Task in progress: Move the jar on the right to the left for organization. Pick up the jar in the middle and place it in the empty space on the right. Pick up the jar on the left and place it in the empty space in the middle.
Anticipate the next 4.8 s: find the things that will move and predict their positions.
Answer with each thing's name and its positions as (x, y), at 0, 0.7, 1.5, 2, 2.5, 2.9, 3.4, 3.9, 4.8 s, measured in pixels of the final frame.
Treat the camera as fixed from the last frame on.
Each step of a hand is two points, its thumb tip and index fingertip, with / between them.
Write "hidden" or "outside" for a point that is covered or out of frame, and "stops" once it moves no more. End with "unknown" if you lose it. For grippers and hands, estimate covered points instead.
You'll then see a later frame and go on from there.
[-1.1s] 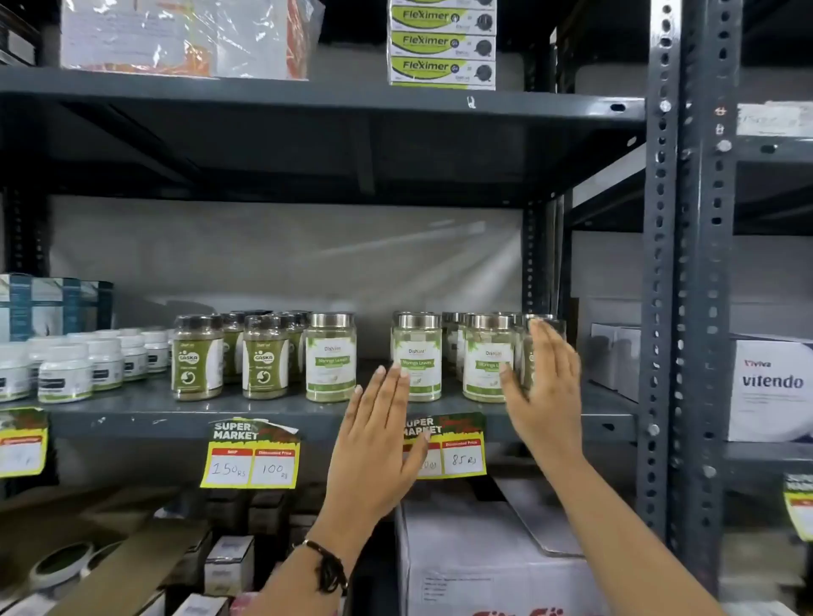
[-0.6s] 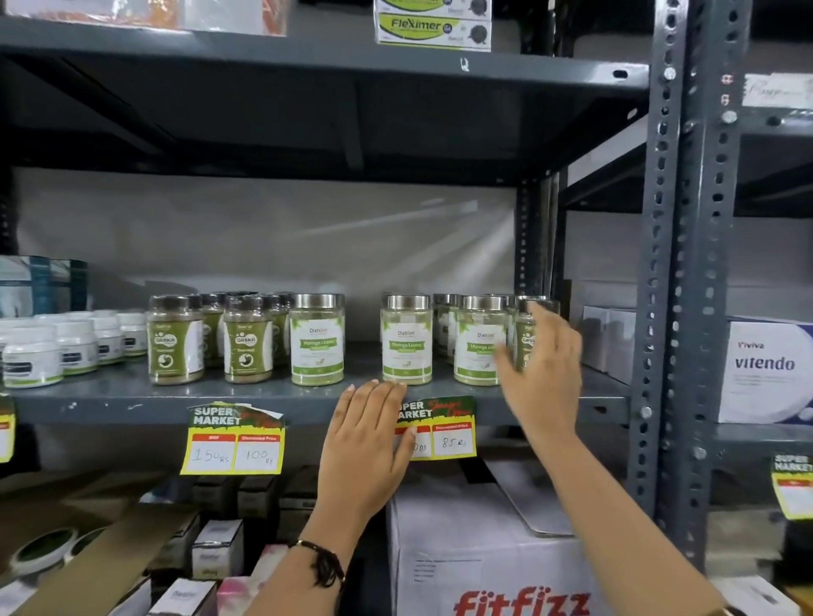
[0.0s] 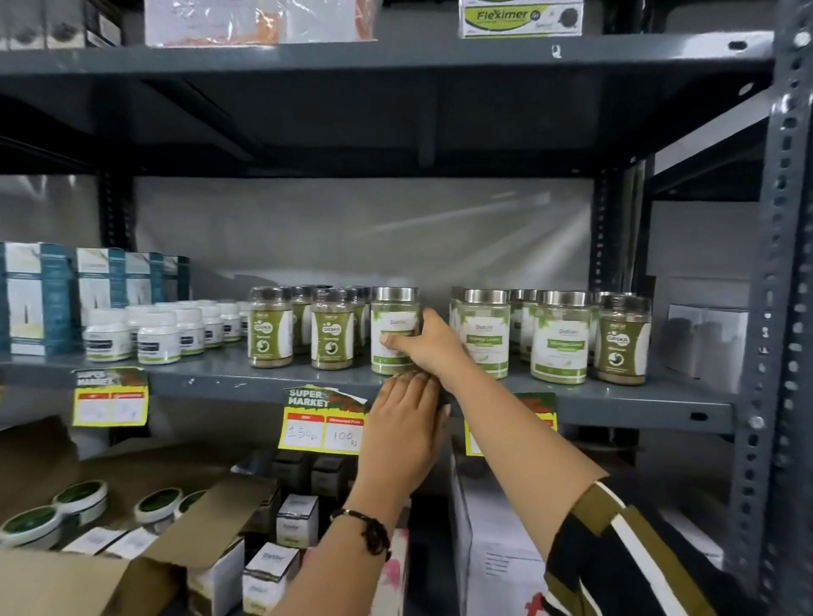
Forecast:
silver-lidded jar with white and light green label: (395, 330) (529, 283) (679, 345) (671, 347) (671, 347) (671, 347) (671, 347) (671, 347) (665, 342)
dark-lidded jar with olive green label: (622, 339) (622, 339) (622, 339) (622, 339) (621, 338) (567, 303) (389, 329) stops
left hand: (444, 404)/(435, 385) (445, 407)/(438, 385) (447, 408)/(433, 384) (447, 408)/(433, 385) (447, 408)/(433, 386) (438, 411)/(427, 380) (389, 401)/(378, 379) (392, 398)/(380, 381) (470, 390)/(445, 389)
right hand: (381, 336)/(405, 322) (512, 295)/(532, 275) (651, 347)/(701, 342) (643, 310)/(650, 273) (607, 324)/(632, 303) (546, 277)/(576, 250) (374, 307)/(401, 287) (402, 288)/(420, 269) (649, 337)/(688, 296)

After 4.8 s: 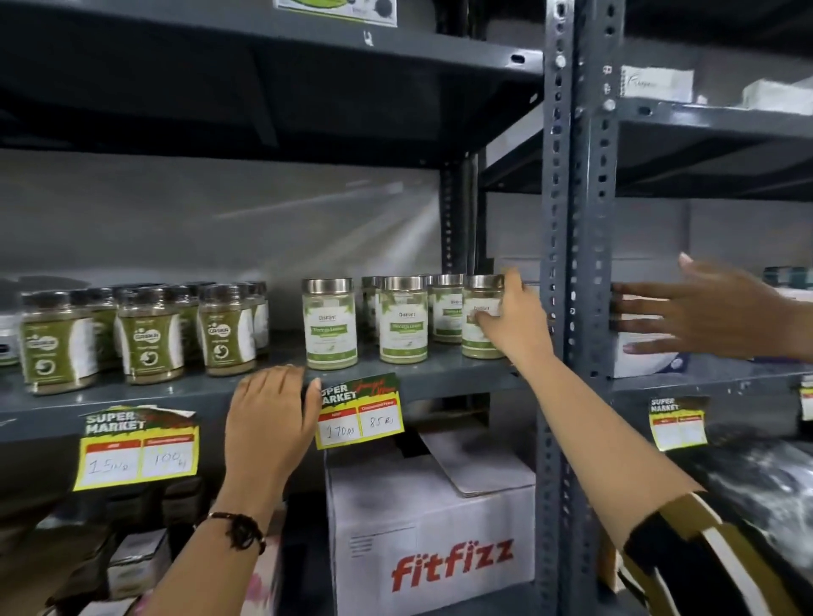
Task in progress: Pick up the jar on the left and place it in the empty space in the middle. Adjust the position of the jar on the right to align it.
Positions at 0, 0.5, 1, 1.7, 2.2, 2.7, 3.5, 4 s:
silver-lidded jar with white and light green label: (485, 316) (470, 315) stops
left hand: (314, 383)/(292, 385) (314, 381)/(294, 389) (314, 382)/(294, 391) (313, 382)/(295, 389) (314, 384)/(295, 391) (259, 386)/(243, 382) (207, 401)/(202, 390) (207, 400)/(202, 389)
right hand: (474, 312)/(501, 275) (445, 349)/(497, 330) (450, 344)/(498, 331) (441, 339)/(471, 315) (386, 344)/(420, 344) (348, 326)/(348, 314) (206, 346)/(235, 340) (210, 351)/(233, 342)

